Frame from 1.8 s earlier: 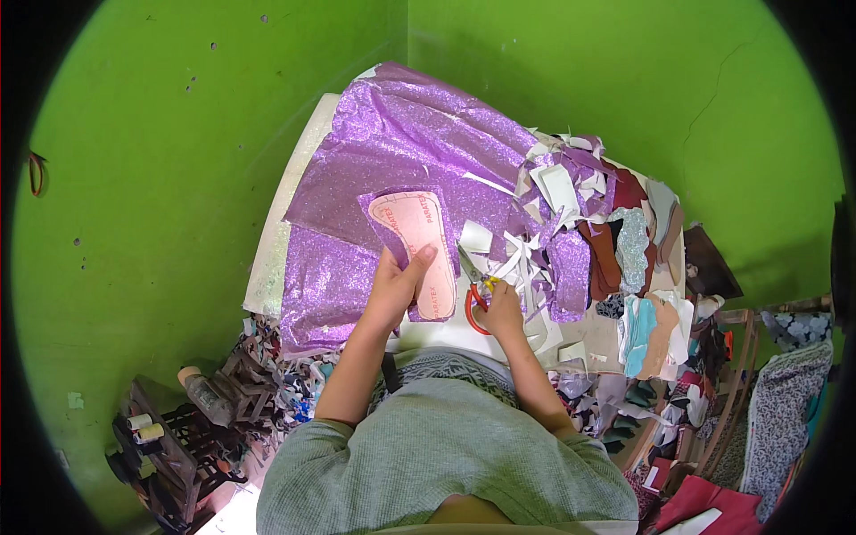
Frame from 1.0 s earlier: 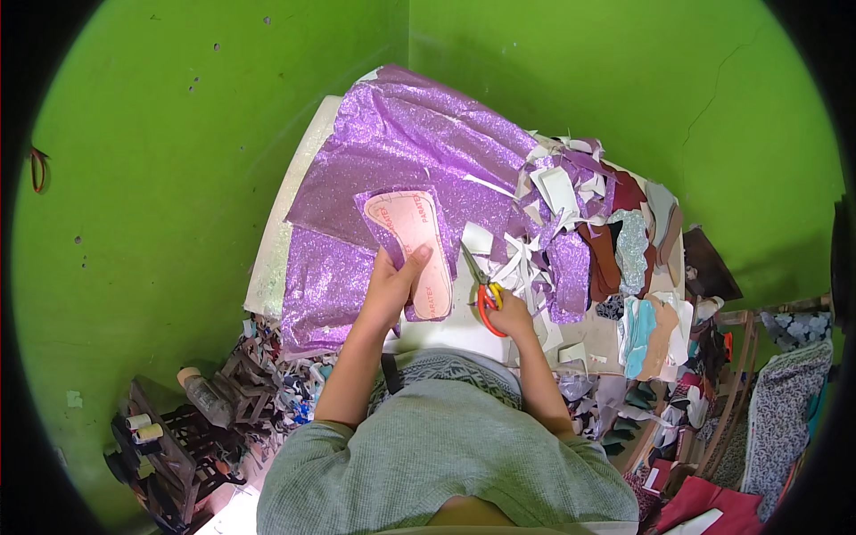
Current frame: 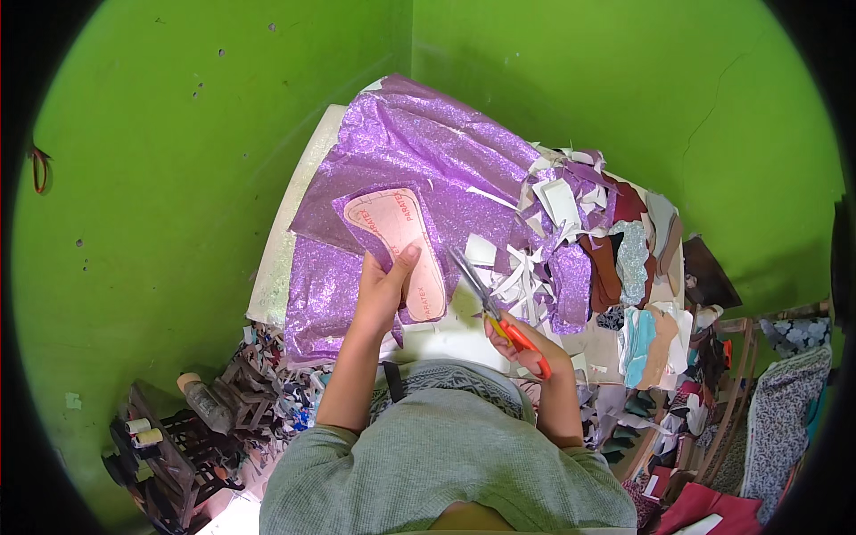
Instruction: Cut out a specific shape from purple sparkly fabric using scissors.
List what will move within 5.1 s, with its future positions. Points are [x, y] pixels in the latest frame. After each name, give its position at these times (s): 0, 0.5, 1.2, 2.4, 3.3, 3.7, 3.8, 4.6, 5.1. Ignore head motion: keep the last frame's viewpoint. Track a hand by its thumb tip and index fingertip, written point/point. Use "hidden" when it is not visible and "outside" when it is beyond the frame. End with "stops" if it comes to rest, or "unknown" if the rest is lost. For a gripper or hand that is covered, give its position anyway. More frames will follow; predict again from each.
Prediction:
pink insole template with purple glitter fabric piece: [404, 250] [403, 253] [428, 264] [440, 267] [452, 275] [457, 275] [459, 278] [453, 283] [442, 281]
scissors with orange and yellow handles: [492, 313] [487, 318] [484, 315] [487, 313] [493, 307] [494, 305] [496, 303] [498, 299] [512, 289]
left hand: [414, 248]/[407, 239] [412, 251]/[407, 242] [440, 262]/[435, 251] [453, 264]/[445, 252] [465, 273]/[458, 261] [466, 273]/[463, 262] [468, 275]/[466, 264] [465, 285]/[462, 267] [455, 284]/[451, 267]
right hand: [500, 330]/[493, 334] [494, 353]/[488, 341] [488, 355]/[476, 339] [480, 344]/[482, 341] [512, 347]/[486, 336] [506, 342]/[483, 331] [506, 338]/[485, 329] [495, 338]/[487, 325] [509, 310]/[500, 319]

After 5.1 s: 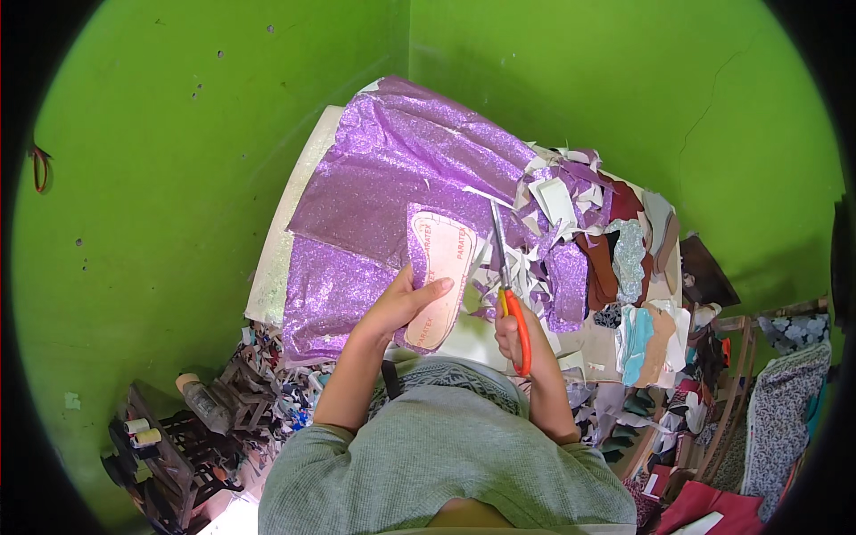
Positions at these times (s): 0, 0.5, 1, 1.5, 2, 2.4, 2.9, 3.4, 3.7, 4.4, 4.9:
pink insole template with purple glitter fabric piece: [437, 278] [434, 275] [453, 286] [451, 298] [443, 297] [432, 294] [421, 305] [415, 313] [419, 317] [428, 320] [419, 323]
scissors with orange and yellow handles: [507, 286] [495, 284] [484, 298] [484, 298] [488, 288] [504, 282] [506, 303] [495, 324] [493, 326] [499, 330] [497, 333]
left hand: [450, 281]/[446, 265] [444, 275]/[437, 260] [459, 287]/[454, 270] [455, 274]/[454, 261] [448, 270]/[445, 256] [435, 267]/[433, 252] [429, 270]/[426, 251] [427, 282]/[424, 261] [429, 284]/[425, 263] [434, 288]/[432, 269] [434, 292]/[432, 275]
right hand: [504, 306]/[495, 316] [489, 300]/[509, 288] [476, 261]/[476, 262] [476, 268]/[477, 256] [485, 299]/[505, 283] [496, 299]/[500, 293] [511, 343]/[495, 324] [502, 354]/[485, 344] [520, 357]/[482, 359] [509, 371]/[482, 354] [498, 356]/[483, 350]

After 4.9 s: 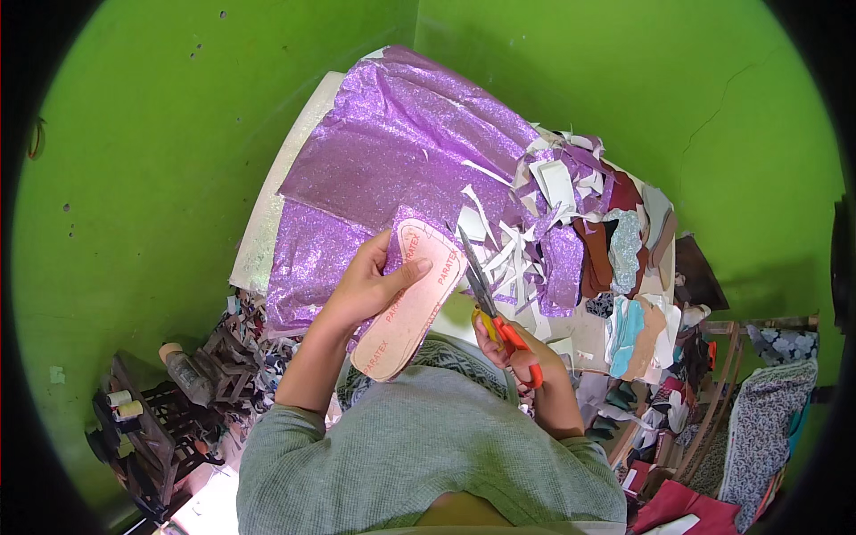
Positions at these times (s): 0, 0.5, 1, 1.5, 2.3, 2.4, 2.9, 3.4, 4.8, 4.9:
scissors with orange and yellow handles: [490, 312] [487, 315] [487, 316] [487, 315] [486, 311] [486, 308] [491, 304] [490, 307] [490, 285] [490, 284]
left hand: [428, 263]/[427, 246] [427, 266]/[427, 254] [428, 271]/[428, 255] [434, 273]/[435, 256] [439, 276]/[445, 258] unknown
right hand: [491, 335]/[475, 328] [490, 344]/[479, 338] [486, 346]/[476, 336] [489, 352]/[480, 335] [491, 353]/[473, 332] [491, 351]/[474, 330] [495, 350]/[487, 330] [495, 339]/[492, 339] [495, 302]/[485, 316] [496, 304]/[483, 319]

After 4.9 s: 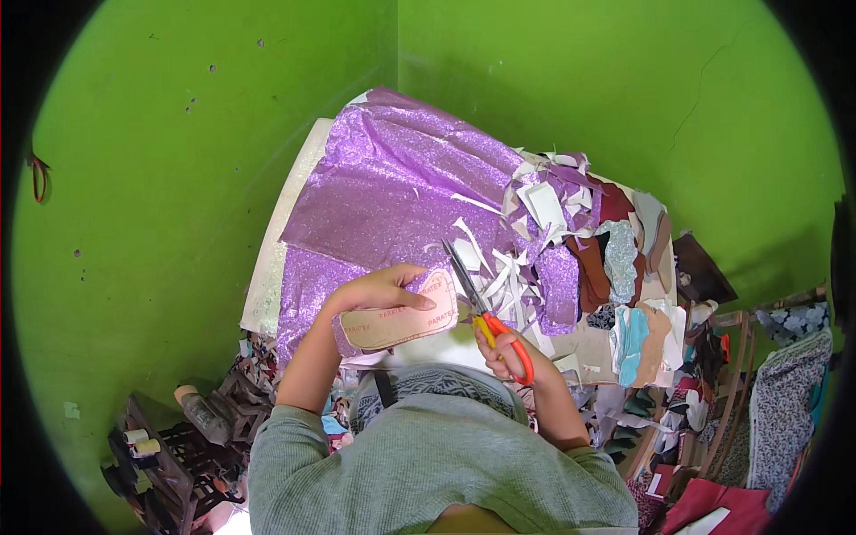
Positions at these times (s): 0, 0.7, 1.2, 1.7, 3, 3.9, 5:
pink insole template with purple glitter fabric piece: [399, 318] [394, 326] [409, 292] [423, 295] [456, 255] [454, 248] [432, 254]
left hand: [432, 307]/[437, 297] [429, 324]/[435, 319] [433, 275]/[437, 261] [443, 271]/[443, 258] [421, 241]/[410, 228] [408, 236]/[415, 225] [429, 250]/[432, 246]
right hand: [491, 329]/[482, 345] [497, 329]/[492, 348] [474, 317]/[503, 314] [476, 299]/[487, 294] [490, 278]/[495, 259] [483, 279]/[487, 258] [489, 264]/[477, 268]

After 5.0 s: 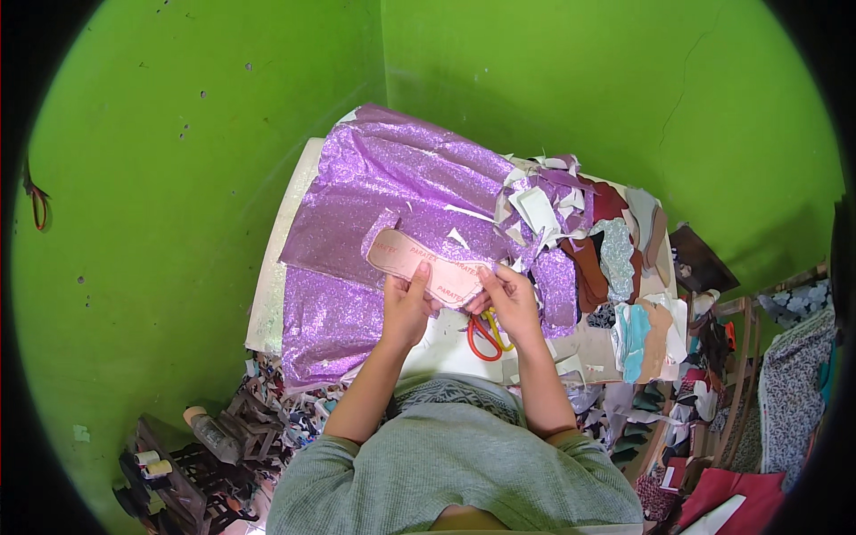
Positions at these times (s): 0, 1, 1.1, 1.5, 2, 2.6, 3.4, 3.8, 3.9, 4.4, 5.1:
pink insole template with purple glitter fabric piece: [427, 266] [394, 264] [393, 265] [389, 266] [383, 265] [418, 276] [401, 279] [373, 279] [378, 280] [383, 291] [384, 293]
scissors with orange and yellow handles: [481, 329] [478, 315] [478, 315] [480, 310] [493, 306] [512, 269] [517, 269] [479, 307] [478, 311] [481, 312] [487, 318]
left hand: [424, 263]/[426, 258] [410, 267]/[398, 257] [409, 269]/[396, 257] [406, 272]/[391, 259] [403, 272]/[388, 261] [434, 281]/[418, 268] [445, 286]/[435, 268] [419, 270]/[404, 253] [422, 271]/[407, 254] [430, 283]/[416, 267] [430, 287]/[419, 273]
right hand: [483, 273]/[472, 277] [479, 338]/[498, 314] [477, 337]/[498, 315] [483, 331]/[500, 314] [480, 318]/[496, 313] [500, 287]/[487, 289] [485, 292]/[494, 289] [472, 330]/[476, 323] [471, 336]/[476, 325] [482, 335]/[472, 331] [502, 347]/[479, 337]

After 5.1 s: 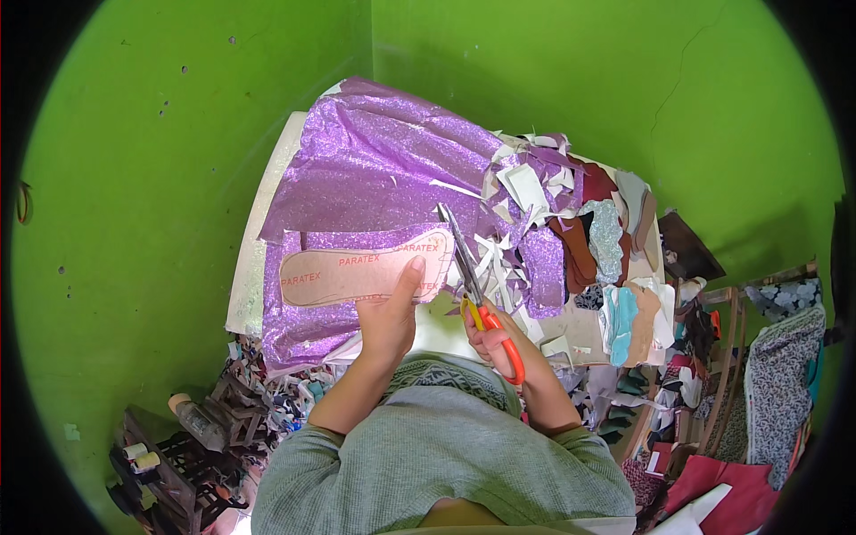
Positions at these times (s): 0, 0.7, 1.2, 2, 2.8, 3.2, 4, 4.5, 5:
pink insole template with purple glitter fabric piece: [366, 270] [369, 274] [373, 275] [371, 261] [374, 255] [372, 257] [376, 262] [378, 261] [389, 261]
scissors with orange and yellow handles: [476, 297] [479, 308] [484, 305] [492, 310] [500, 316] [499, 321] [500, 326] stops
left hand: [416, 264]/[404, 248] [419, 271]/[405, 250] [423, 274]/[407, 251] [418, 273]/[408, 254] [422, 277]/[409, 258] [416, 281]/[405, 260] [414, 287]/[405, 264] [415, 291]/[406, 264] [418, 297]/[411, 266]
right hand: [493, 327]/[467, 317] [476, 336]/[470, 332] [484, 337]/[474, 327] [492, 342]/[489, 325] [511, 316]/[504, 348] [507, 347]/[508, 346] [511, 350]/[508, 343] [511, 358]/[509, 345] [514, 351]/[509, 351]

